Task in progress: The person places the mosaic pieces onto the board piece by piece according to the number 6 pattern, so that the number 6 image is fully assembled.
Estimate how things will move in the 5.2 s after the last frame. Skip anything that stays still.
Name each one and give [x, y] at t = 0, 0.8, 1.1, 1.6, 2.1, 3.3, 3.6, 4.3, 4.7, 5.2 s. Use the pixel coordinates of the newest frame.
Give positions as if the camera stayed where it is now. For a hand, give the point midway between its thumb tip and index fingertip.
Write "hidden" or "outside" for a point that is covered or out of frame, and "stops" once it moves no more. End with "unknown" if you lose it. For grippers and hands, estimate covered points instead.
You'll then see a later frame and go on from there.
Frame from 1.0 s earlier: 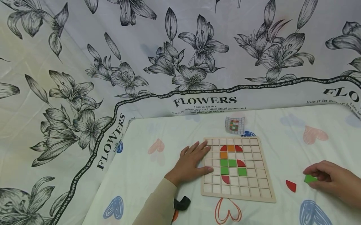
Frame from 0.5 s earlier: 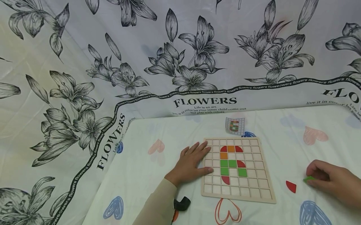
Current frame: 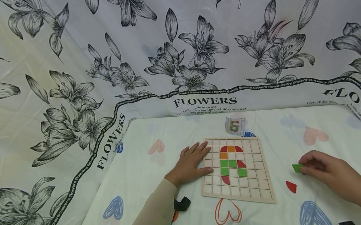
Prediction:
green square mosaic tile: [298, 168] [269, 168] [258, 171] [243, 176] [235, 181] stops
right hand: [298, 169] [267, 168] [256, 171] [240, 176] [232, 181] [232, 174] [239, 167] [259, 161] [274, 158] [287, 165]

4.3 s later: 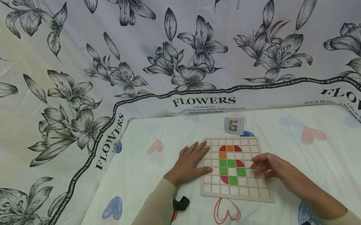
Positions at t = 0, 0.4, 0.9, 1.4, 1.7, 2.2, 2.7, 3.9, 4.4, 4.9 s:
red quarter-circle mosaic tile: [290, 185] [290, 185] [290, 185] [290, 184] [291, 185] [290, 178] [279, 171] [242, 181] stops
right hand: [258, 160] [273, 157] [285, 164] [289, 185] [289, 187] [285, 180] [272, 174] [239, 180] [238, 176] [260, 150]

